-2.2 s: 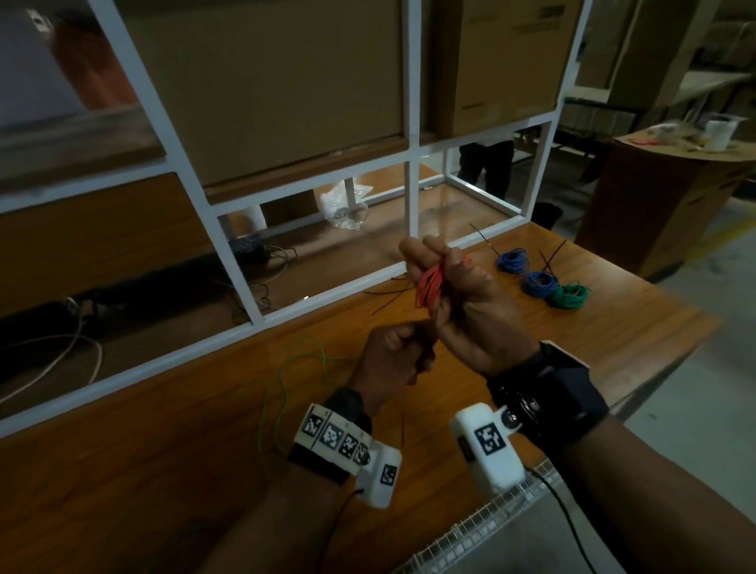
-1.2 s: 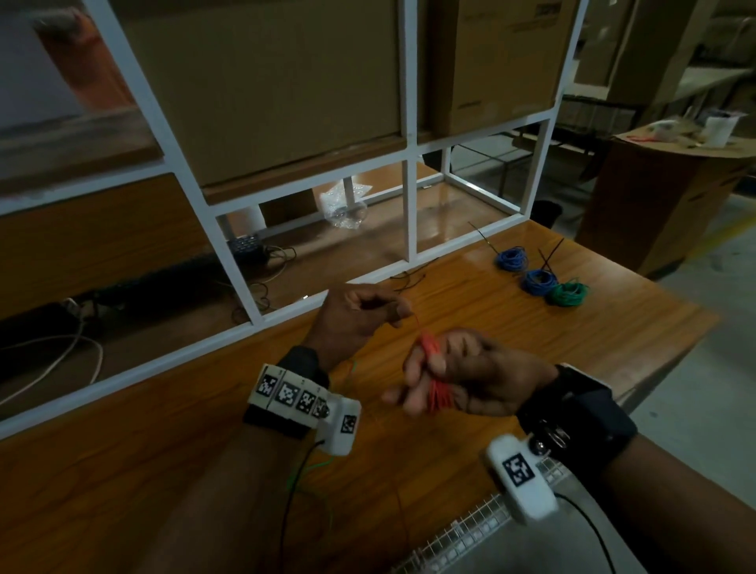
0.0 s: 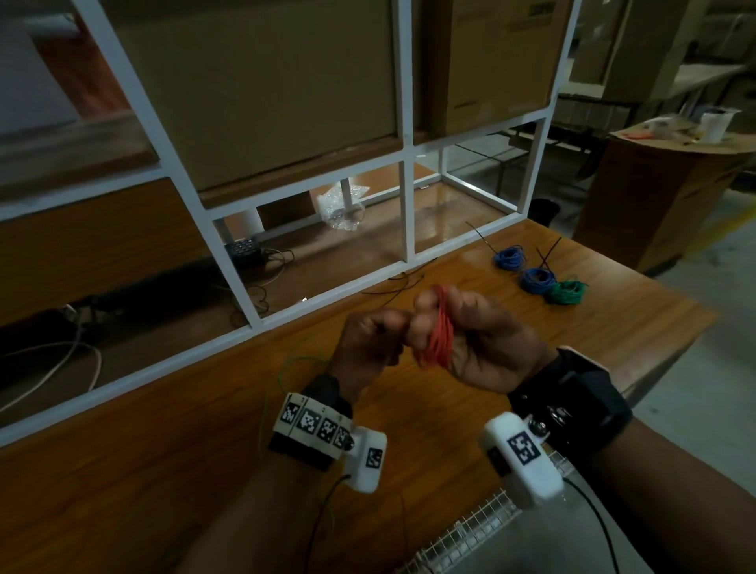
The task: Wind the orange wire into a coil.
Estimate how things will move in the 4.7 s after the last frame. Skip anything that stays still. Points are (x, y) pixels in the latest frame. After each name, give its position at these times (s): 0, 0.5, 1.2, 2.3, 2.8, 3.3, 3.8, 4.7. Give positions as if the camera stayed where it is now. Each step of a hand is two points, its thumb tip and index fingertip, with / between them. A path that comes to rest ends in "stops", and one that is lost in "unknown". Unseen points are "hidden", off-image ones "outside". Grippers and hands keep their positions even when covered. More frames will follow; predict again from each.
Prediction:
orange wire: (439, 331) (452, 300) (430, 361) (427, 380) (423, 299) (427, 333) (406, 335) (405, 355)
left hand: (410, 320)/(423, 322) (399, 349)/(401, 351) (411, 322)/(414, 324) (394, 328)/(394, 325) (406, 336)/(426, 337) (363, 357)/(372, 363) (383, 349)/(398, 344) (372, 346)/(386, 344)
right hand: (435, 297)/(399, 302) (432, 313)/(425, 322) (415, 336)/(386, 351) (414, 351)/(394, 394) (434, 264)/(398, 263) (416, 356)/(419, 367) (406, 291)/(377, 311) (399, 318)/(379, 340)

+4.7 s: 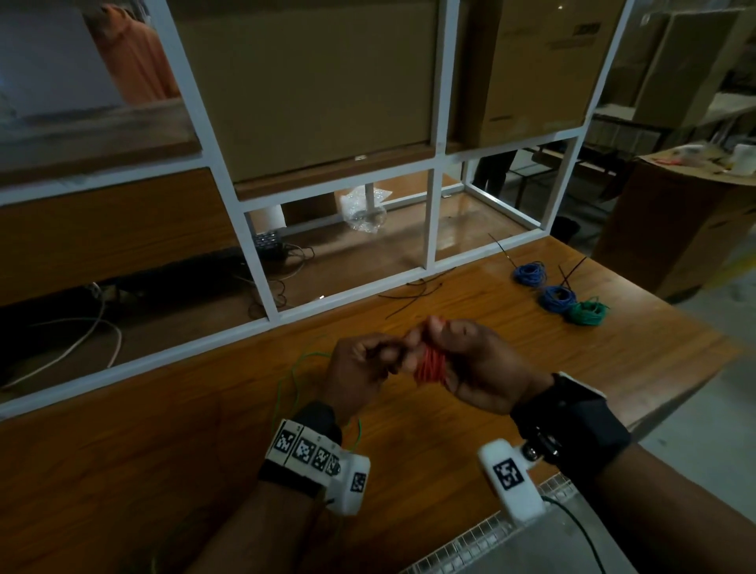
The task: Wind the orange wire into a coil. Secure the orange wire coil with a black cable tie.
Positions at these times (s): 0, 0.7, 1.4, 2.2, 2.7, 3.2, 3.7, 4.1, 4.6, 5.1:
orange wire: (430, 361) (431, 389) (434, 367) (448, 359) (463, 359) (401, 337) (388, 317) (401, 310) (368, 317) (361, 317)
black cable tie: (412, 301) (412, 301) (412, 301) (412, 301) (412, 301) (412, 301) (412, 301) (406, 303) (399, 308) (389, 313)
left hand: (395, 349)/(409, 348) (413, 368)/(416, 350) (417, 340)/(426, 326) (390, 315)/(420, 325) (452, 341)/(445, 342) (389, 324)/(387, 319) (372, 311)/(369, 308) (385, 305)/(380, 304) (353, 308)/(348, 312) (347, 309)/(338, 311)
right hand: (430, 324)/(409, 344) (418, 397)/(415, 420) (432, 342)/(423, 360) (451, 344)/(444, 325) (464, 346)/(453, 331) (400, 322)/(401, 319) (435, 281)/(432, 283) (419, 292)/(419, 290) (416, 298)/(417, 301) (401, 316)/(411, 319)

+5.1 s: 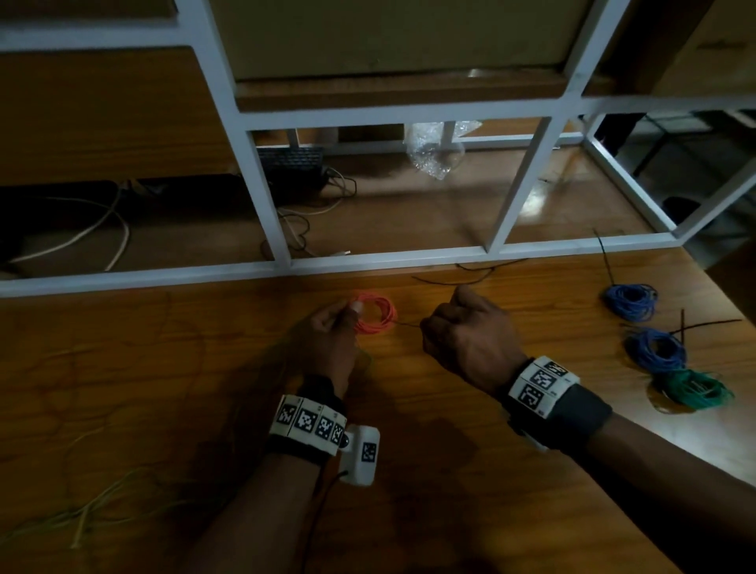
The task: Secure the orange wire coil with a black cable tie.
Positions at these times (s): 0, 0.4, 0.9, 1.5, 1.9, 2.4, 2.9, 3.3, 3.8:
orange wire: (373, 312) (392, 329) (393, 310) (369, 333) (349, 341) (324, 339) (343, 348) stops
black cable tie: (409, 324) (399, 325) (399, 324) (367, 344) (337, 355) (329, 353) (340, 377) (337, 378) (340, 373)
left hand: (357, 300)/(346, 295) (380, 319)/(375, 321) (378, 304)/(368, 296) (355, 325)/(345, 312) (332, 335)/(325, 321) (312, 330)/(302, 319) (330, 342)/(321, 327) (327, 342)/(318, 323) (330, 342)/(326, 324)
right hand: (423, 333)/(437, 339) (407, 340)/(420, 340) (416, 351)/(437, 290) (397, 370)/(398, 364) (358, 375)/(363, 355) (360, 397)/(367, 374) (365, 366)/(377, 360) (355, 361)/(350, 351) (353, 336)/(352, 322)

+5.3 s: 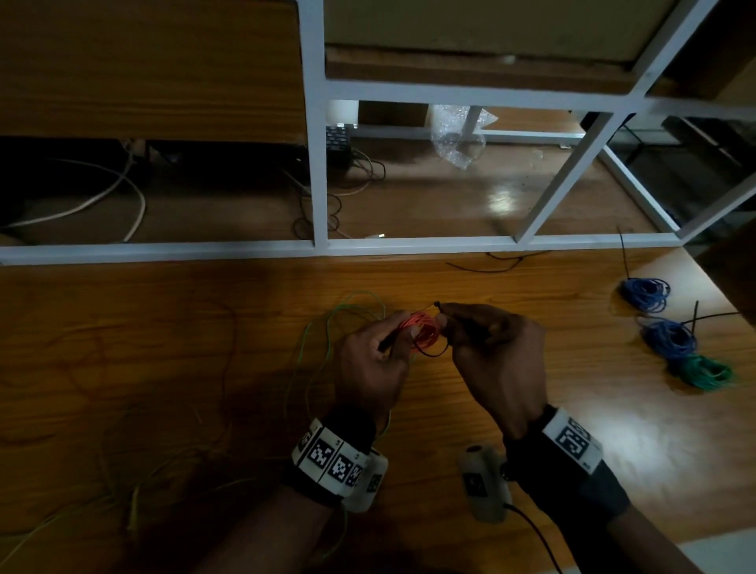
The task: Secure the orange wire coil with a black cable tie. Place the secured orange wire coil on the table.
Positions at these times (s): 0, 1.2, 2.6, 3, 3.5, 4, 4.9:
orange wire: (421, 330) (421, 329) (458, 376) (462, 393) (482, 422) (625, 408) hidden
black cable tie: (431, 355) (430, 361) (477, 309) (480, 336) (498, 360) (570, 325) (648, 265)
left hand: (413, 325)/(406, 309) (417, 326)/(411, 308) (455, 359)/(462, 329) (464, 368)/(472, 352) (478, 394)/(490, 384) (589, 380)/(579, 368) (613, 397)/(593, 377)
right hand: (445, 320)/(442, 305) (441, 326)/(434, 314) (520, 250)/(516, 258) (528, 278)/(530, 269) (546, 305)/(548, 299) (640, 395)/(611, 391) (655, 309)/(660, 317)

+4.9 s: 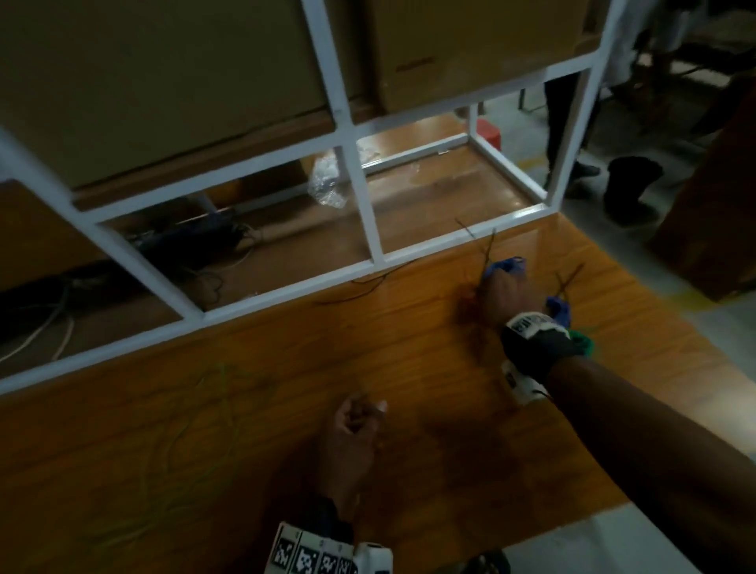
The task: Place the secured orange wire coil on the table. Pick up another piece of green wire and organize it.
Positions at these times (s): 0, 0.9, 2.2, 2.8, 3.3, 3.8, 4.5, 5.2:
black cable tie: (489, 249) hidden hidden (373, 278) stops
loose green wire: (183, 444) (170, 484) (60, 511) (143, 467) (158, 425) (159, 430) (149, 406) (115, 407)
left hand: (382, 403)/(372, 386) (11, 533)/(18, 519) (10, 538)/(1, 530) (97, 484)/(103, 483) (86, 466)/(75, 460) (102, 420)/(108, 417) (67, 428)/(67, 422) (22, 441)/(20, 439)
right hand: (479, 295)/(489, 301) (169, 497)/(180, 476) (17, 526)/(5, 524) (195, 470)/(215, 412) (237, 343)/(225, 339) (131, 420)/(128, 388) (180, 408)/(173, 342) (164, 395)/(157, 329)

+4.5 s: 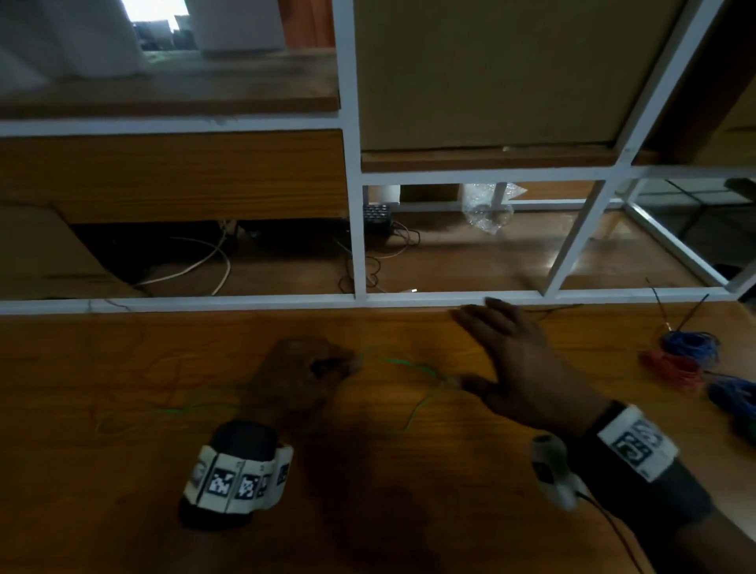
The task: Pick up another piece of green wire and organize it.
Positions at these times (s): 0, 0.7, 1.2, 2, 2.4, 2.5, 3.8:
loose green wire: (396, 367) (369, 359) (370, 356) (354, 371) (361, 371) (358, 370) (356, 381)
left hand: (356, 364)/(359, 358) (324, 363)/(326, 361) (296, 359)/(302, 356) (309, 332)/(310, 323) (239, 344)/(241, 333) (245, 342)/(241, 331) (277, 316)/(275, 297)
right hand: (457, 380)/(454, 315) (441, 362)/(445, 297) (470, 251)/(456, 249) (395, 330)/(368, 323) (461, 262)/(448, 253) (443, 293)/(437, 267) (351, 298)/(348, 318)

